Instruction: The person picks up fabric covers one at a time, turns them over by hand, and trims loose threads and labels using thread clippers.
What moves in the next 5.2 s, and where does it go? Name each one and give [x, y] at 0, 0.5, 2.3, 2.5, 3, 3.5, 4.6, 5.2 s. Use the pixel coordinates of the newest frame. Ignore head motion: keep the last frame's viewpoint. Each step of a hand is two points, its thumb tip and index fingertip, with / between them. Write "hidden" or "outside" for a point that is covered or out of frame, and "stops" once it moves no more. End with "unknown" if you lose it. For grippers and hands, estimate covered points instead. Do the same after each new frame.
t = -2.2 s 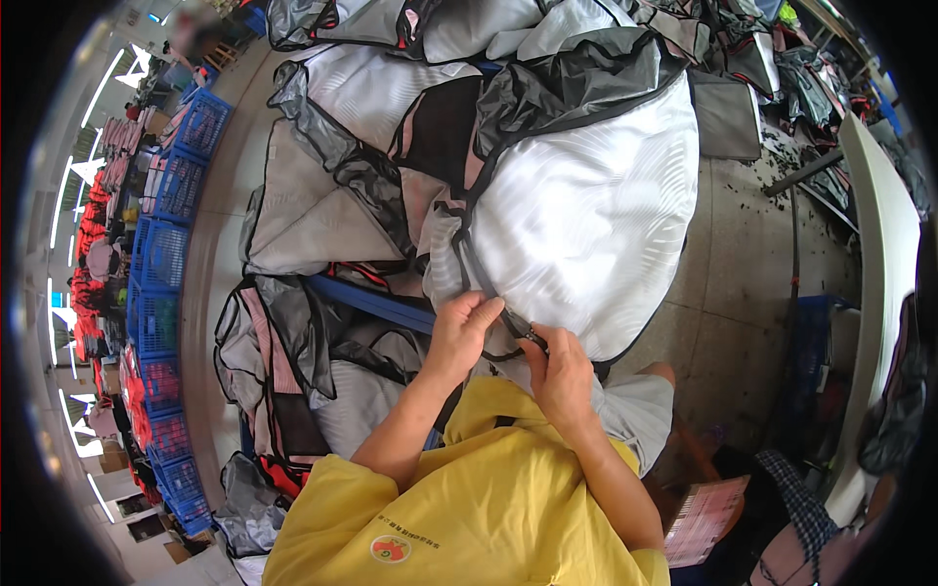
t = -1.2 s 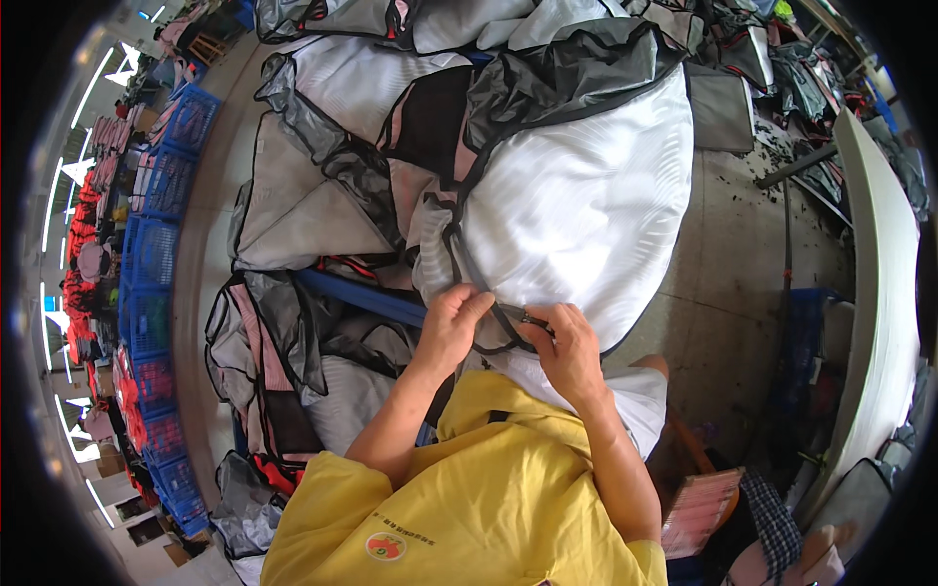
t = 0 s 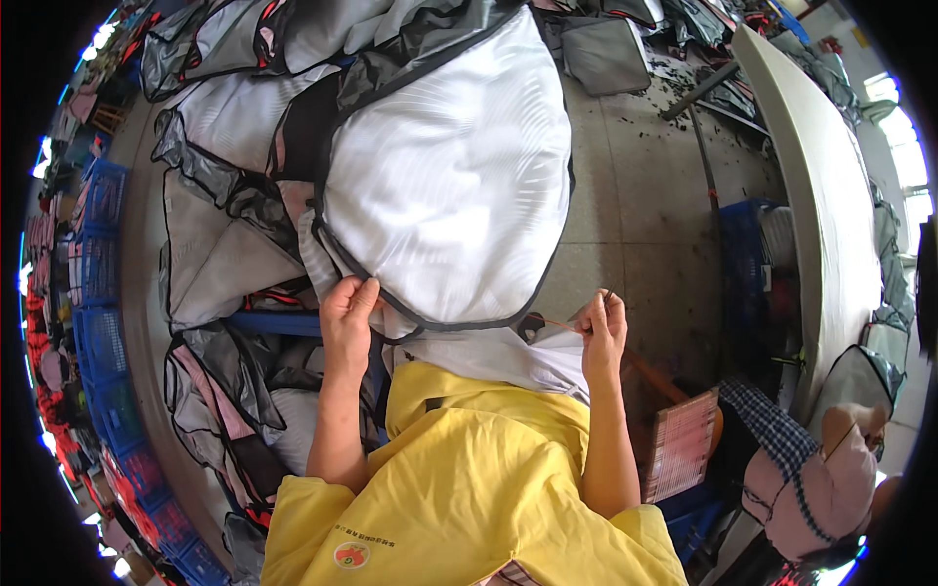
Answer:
grey and pink fabric cover: [432, 176] [428, 165] [424, 211] [402, 230] [422, 223] [419, 192] [382, 184] [423, 151]
black thread clippers: [602, 296] [529, 306] [633, 258] [625, 249] [608, 232] [662, 247] [382, 216] [538, 192]
left hand: [374, 281]/[376, 296] [311, 261]/[314, 269] [489, 330]/[501, 298] [506, 324]/[513, 293] [287, 331]/[317, 329] [250, 221]/[257, 222] [322, 261]/[302, 254] [481, 179]/[484, 207]
right hand: [599, 298]/[598, 293] [513, 294]/[510, 307] [613, 238]/[596, 240] [598, 205]/[601, 195] [589, 221]/[591, 223] [648, 234]/[643, 240] [368, 241]/[372, 240] [512, 186]/[510, 195]

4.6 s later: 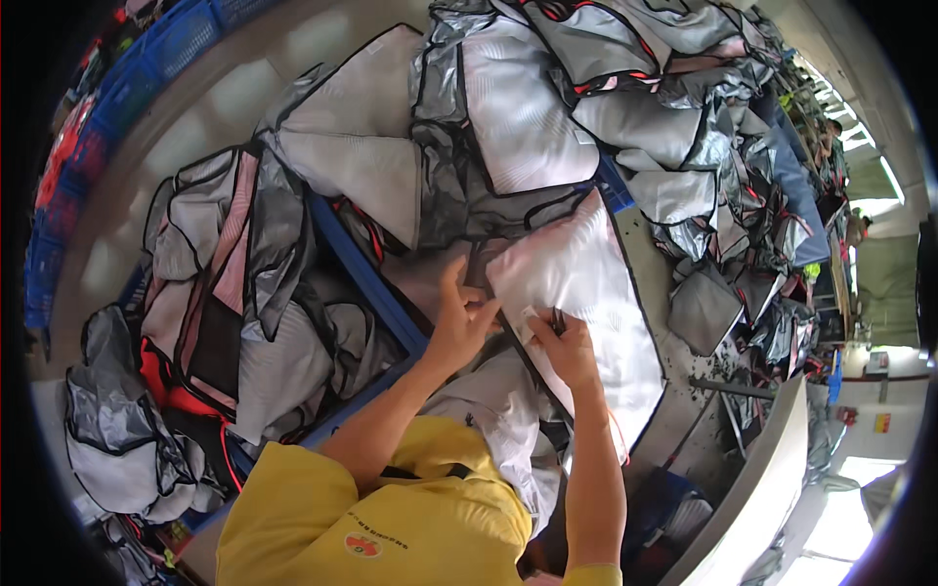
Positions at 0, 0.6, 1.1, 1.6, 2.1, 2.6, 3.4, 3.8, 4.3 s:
grey and pink fabric cover: [586, 308] [601, 296] [724, 337] [575, 385] stops
black thread clippers: [557, 319] [635, 398] [779, 432] [526, 309] [524, 312] [517, 314] [508, 318] [526, 328] [516, 325]
left hand: [492, 298]/[473, 266] [617, 358]/[595, 370] [740, 372]/[708, 403] [434, 305]/[432, 293] [474, 316]/[471, 306] [472, 311]/[471, 315] [468, 324]/[472, 317] [462, 316]/[469, 312] [446, 311]/[455, 300]
right hand: [530, 322]/[529, 321] [624, 378]/[617, 381] [762, 401]/[753, 403] [489, 303]/[485, 304] [495, 308]/[497, 305] [496, 308]/[502, 311] [487, 311]/[498, 322] [497, 329]/[494, 327] [495, 326]/[493, 322]

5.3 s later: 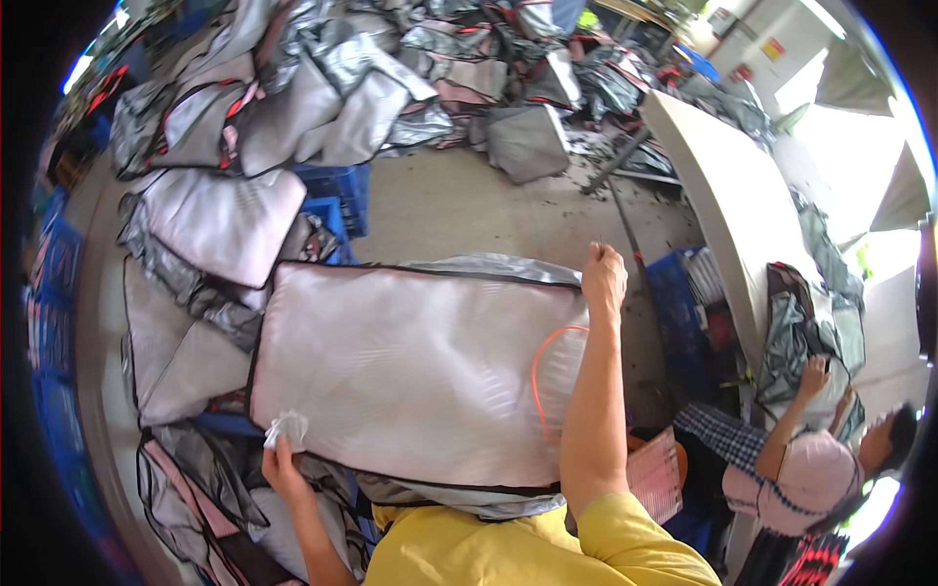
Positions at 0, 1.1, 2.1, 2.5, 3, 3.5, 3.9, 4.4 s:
grey and pink fabric cover: [418, 378] [452, 347] [420, 290] [422, 291] [403, 305] [375, 306] [369, 314] [399, 316]
left hand: [279, 438]/[281, 427] [298, 257]/[301, 248] [407, 369]/[409, 360] [421, 383]/[423, 379] [420, 402]/[422, 396] [431, 412]/[436, 401] [427, 420]/[426, 409] [359, 356]/[368, 344]
right hand: [593, 243]/[597, 248] [606, 317]/[621, 324] [525, 370]/[534, 372] [691, 481]/[683, 443] [728, 511]/[733, 468] [486, 320]/[484, 304] [471, 366]/[472, 347] [467, 436]/[467, 419]

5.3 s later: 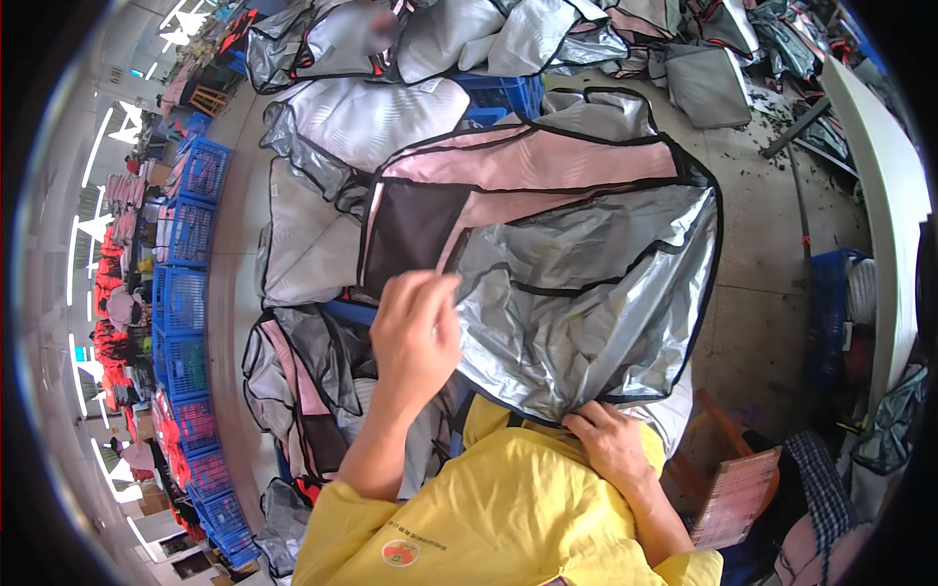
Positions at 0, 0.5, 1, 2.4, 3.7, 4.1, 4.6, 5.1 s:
black thread clippers: [594, 420] hidden hidden hidden [561, 345] stops
left hand: [456, 301]/[457, 290] [455, 281]/[464, 268] [448, 324]/[448, 321] [467, 351]/[471, 346] [540, 411]/[557, 394] [492, 327]/[482, 321] stops
right hand: [585, 434]/[570, 423] [597, 425]/[589, 414] [606, 418]/[610, 405] [719, 288]/[712, 270] [543, 345]/[558, 317] [544, 343]/[550, 332] stops

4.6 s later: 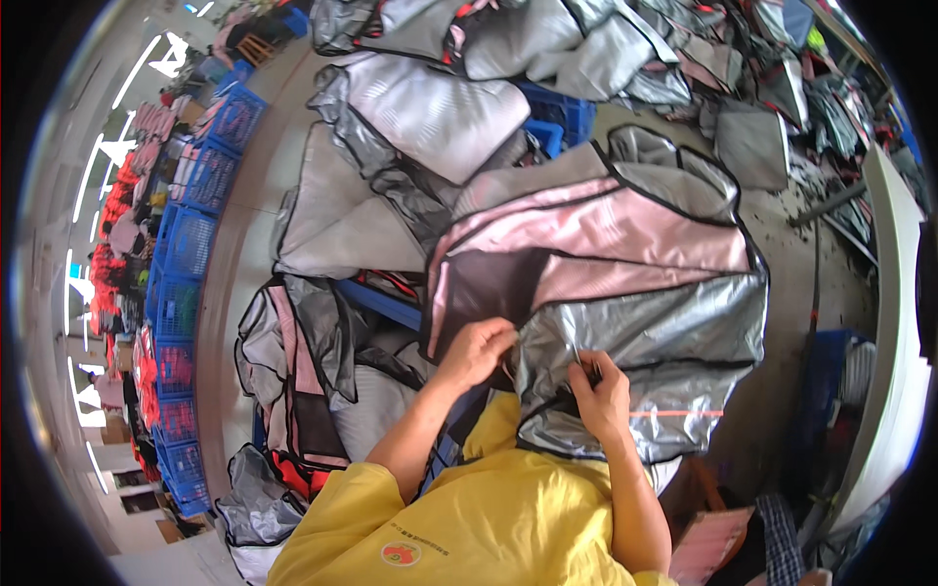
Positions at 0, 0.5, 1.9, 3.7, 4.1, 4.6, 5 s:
grey and pink fabric cover: [601, 293] [606, 285] [609, 284] [561, 227] [577, 269] [580, 270] [606, 285]
black thread clippers: [591, 372] [585, 373] hidden hidden hidden [756, 374] [758, 423]
left hand: [514, 336]/[515, 340] [517, 336]/[513, 334] [559, 204]/[547, 175] [490, 206]/[459, 246] [561, 318]/[546, 319] [547, 321]/[538, 315] [553, 273]/[552, 260]
right hand: [575, 368]/[580, 359] [572, 368]/[579, 356] [740, 308]/[749, 315] [717, 359]/[717, 362] [702, 358]/[709, 356] [728, 344]/[726, 339] [744, 391]/[740, 387]

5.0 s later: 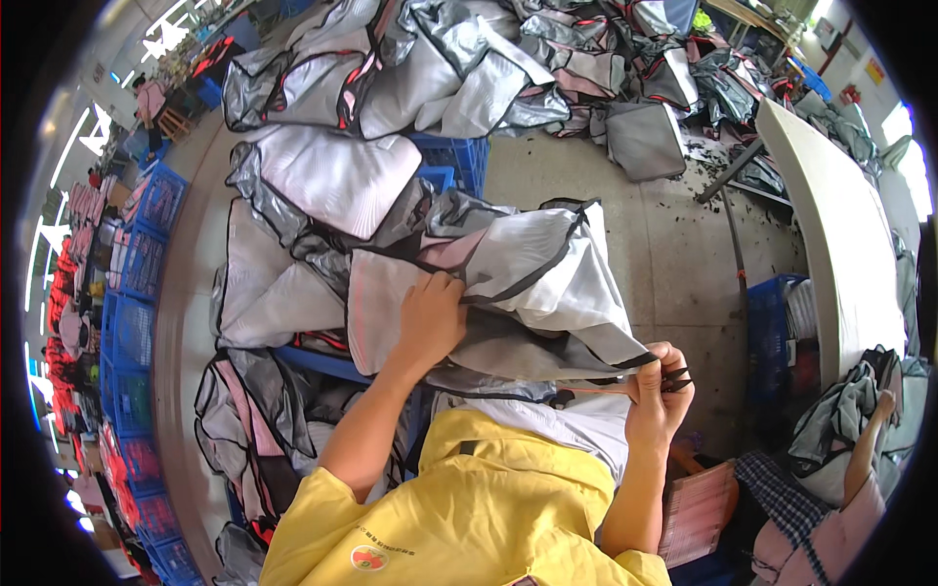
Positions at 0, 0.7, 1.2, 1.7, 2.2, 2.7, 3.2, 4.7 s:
grey and pink fabric cover: [498, 300] [500, 281] [498, 290] [492, 301] [510, 299] [509, 300] [489, 299] [484, 300]
black thread clippers: [676, 381] [664, 364] hidden hidden hidden hidden hidden hidden
left hand: [457, 302]/[452, 290] [475, 252]/[475, 261] [412, 289]/[414, 297] [385, 332]/[382, 339] [470, 293]/[468, 265] [474, 300]/[472, 295] [564, 383]/[564, 370] [525, 396]/[539, 349]
right hand: [650, 357]/[647, 355] [638, 343]/[635, 342] [623, 348]/[620, 346] [570, 381]/[571, 374] [565, 388]/[570, 381] [563, 395]/[567, 386] [615, 370]/[612, 358] [577, 404]/[587, 390]

